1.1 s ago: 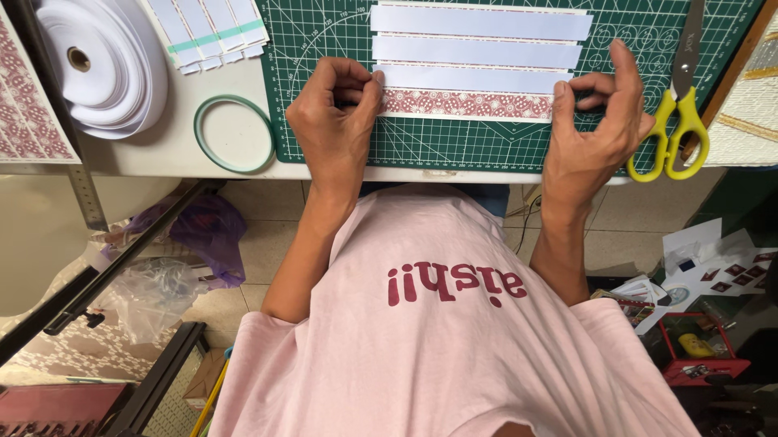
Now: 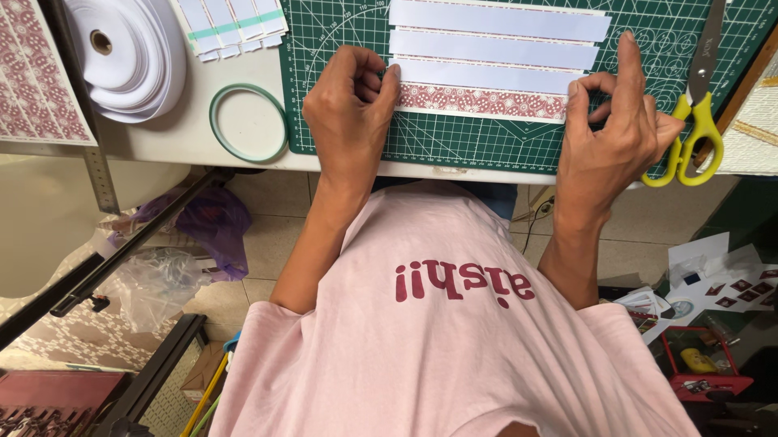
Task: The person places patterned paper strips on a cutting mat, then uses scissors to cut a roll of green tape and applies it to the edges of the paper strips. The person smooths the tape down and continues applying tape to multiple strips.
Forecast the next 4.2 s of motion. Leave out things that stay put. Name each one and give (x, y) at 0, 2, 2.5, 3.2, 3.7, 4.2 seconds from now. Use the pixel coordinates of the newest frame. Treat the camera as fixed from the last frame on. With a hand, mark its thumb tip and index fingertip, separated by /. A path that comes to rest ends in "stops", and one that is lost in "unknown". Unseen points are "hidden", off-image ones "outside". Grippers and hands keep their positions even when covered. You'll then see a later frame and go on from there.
white ribbon strip: hidden hidden hidden (544, 202) (487, 175) (510, 133)
left hand: (392, 64)/(381, 71) outside unknown
right hand: (581, 90)/(624, 50) (635, 71)/(652, 45) (631, 70)/(648, 45) (658, 102)/(660, 79) (521, 190)/(520, 176) (591, 144)/(580, 133)

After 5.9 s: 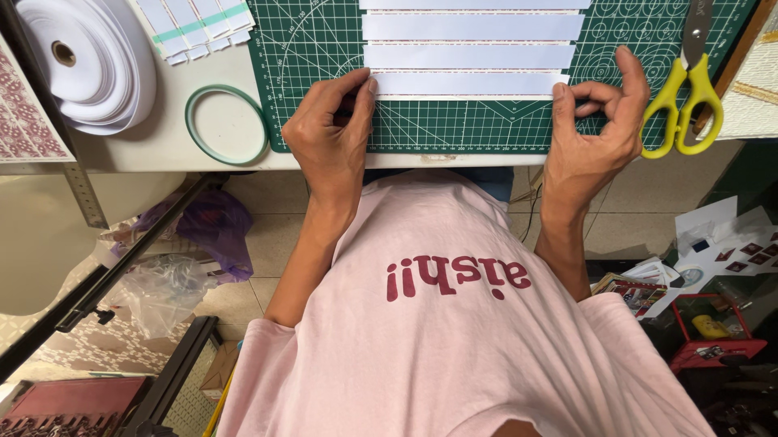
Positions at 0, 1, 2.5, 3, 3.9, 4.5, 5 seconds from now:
left hand: (371, 81)/(365, 71) (368, 83)/(363, 77) (371, 80)/(361, 84) (369, 81)/(361, 81) (479, 176)/(456, 95) (481, 192)/(460, 94) (480, 187)/(459, 92)
right hand: (557, 86)/(618, 60) (555, 96)/(634, 58) (557, 86)/(625, 54) (551, 88)/(557, 75) (540, 114)/(545, 86) (525, 111)/(530, 81) (526, 113)/(529, 83)

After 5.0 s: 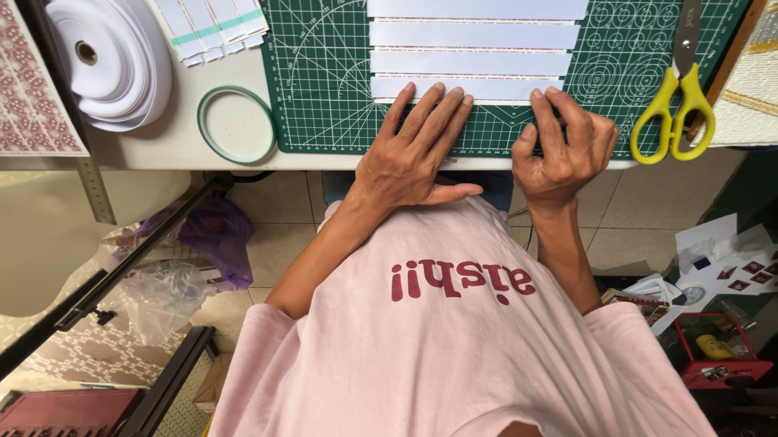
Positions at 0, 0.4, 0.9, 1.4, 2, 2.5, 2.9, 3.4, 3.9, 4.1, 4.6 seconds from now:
left hand: (486, 192)/(467, 99) (485, 190)/(467, 99) (486, 183)/(466, 98) (483, 195)/(470, 105) (478, 178)/(457, 97) (477, 176)/(457, 96) (474, 172)/(455, 94) (462, 161)/(444, 88) stops

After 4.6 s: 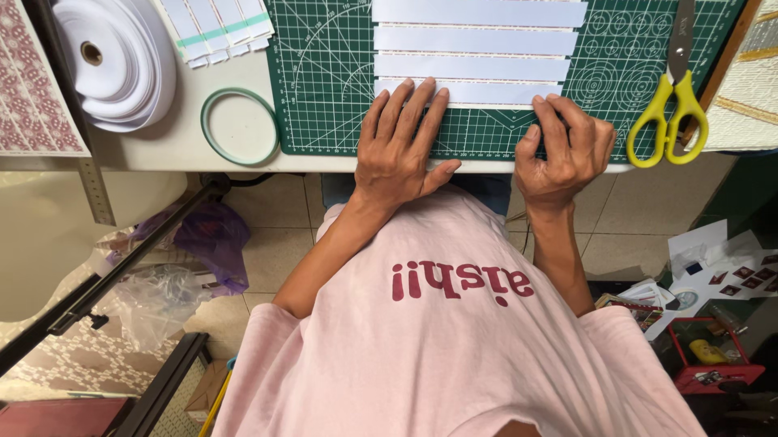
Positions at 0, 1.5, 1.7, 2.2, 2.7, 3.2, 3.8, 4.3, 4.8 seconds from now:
green tape roll: (239, 126) (239, 126) (239, 126) (239, 126) (239, 126) (239, 126) (218, 106) (215, 108) (292, 233)
right hand: (534, 122)/(538, 97) (612, 224)/(613, 193) (514, 294)/(464, 256) (484, 346)/(444, 306) (531, 412)/(489, 350) (469, 279)/(462, 263) (441, 119)/(449, 104) (382, 16)/outside (413, 151)/(422, 123)

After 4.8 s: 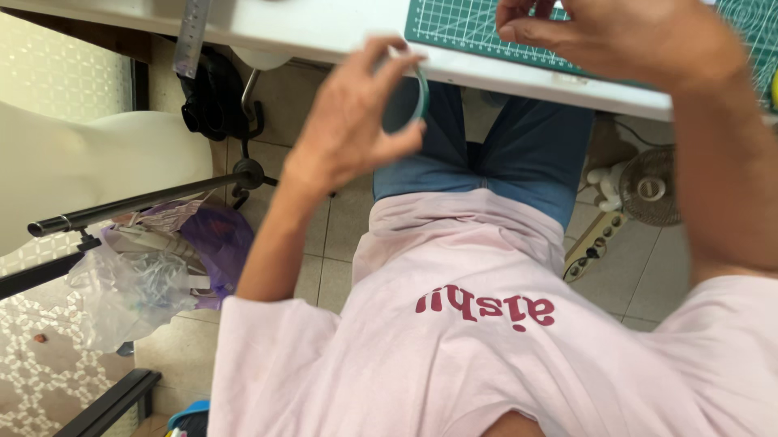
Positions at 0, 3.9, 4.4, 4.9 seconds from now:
green tape roll: (407, 97) (444, 192) (457, 196) (470, 185)
left hand: (415, 123)/(415, 57) (445, 199)/(449, 161) (452, 204)/(451, 167) (476, 195)/(472, 153)
right hand: (515, 36)/(521, 23) (643, 43)/(639, 47) outside (715, 135)/(731, 108)

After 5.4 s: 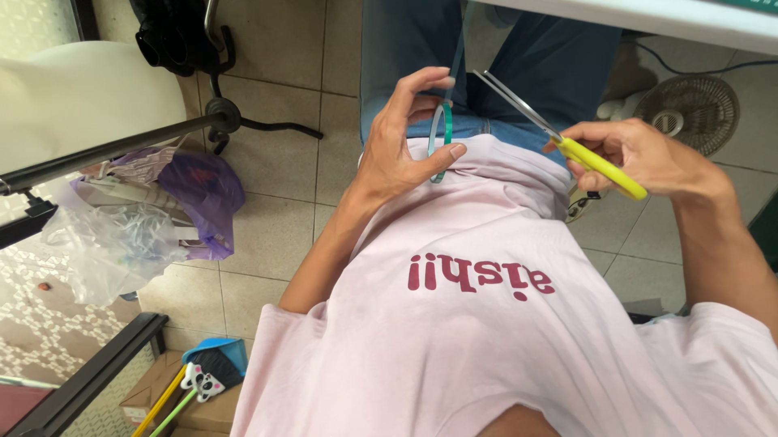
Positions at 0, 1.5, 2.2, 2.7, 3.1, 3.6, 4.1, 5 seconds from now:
yellow-handled scissors: (565, 146) (542, 138) (543, 144) (732, 94) outside outside stops
green tape roll: (441, 141) (437, 146) (436, 158) (428, 170) (411, 160) (367, 143) (385, 171) (393, 172)
piece of green tape: hidden hidden (464, 36) (459, 31) (449, 20) (423, 18) (464, 52) (481, 49)
left hand: (460, 149)/(442, 70) (456, 162)/(458, 82) (452, 170)/(455, 93) (442, 178)/(451, 98) (406, 168)/(436, 74) (322, 139)/(402, 32) (356, 189)/(435, 84) (375, 191)/(460, 82)
right hand: (574, 189)/(553, 151) (554, 185)/(535, 142) (557, 181)/(547, 148) (666, 134)/(661, 85) (743, 9)/outside outside (525, 9)/(485, 30) (530, 13)/(488, 51)

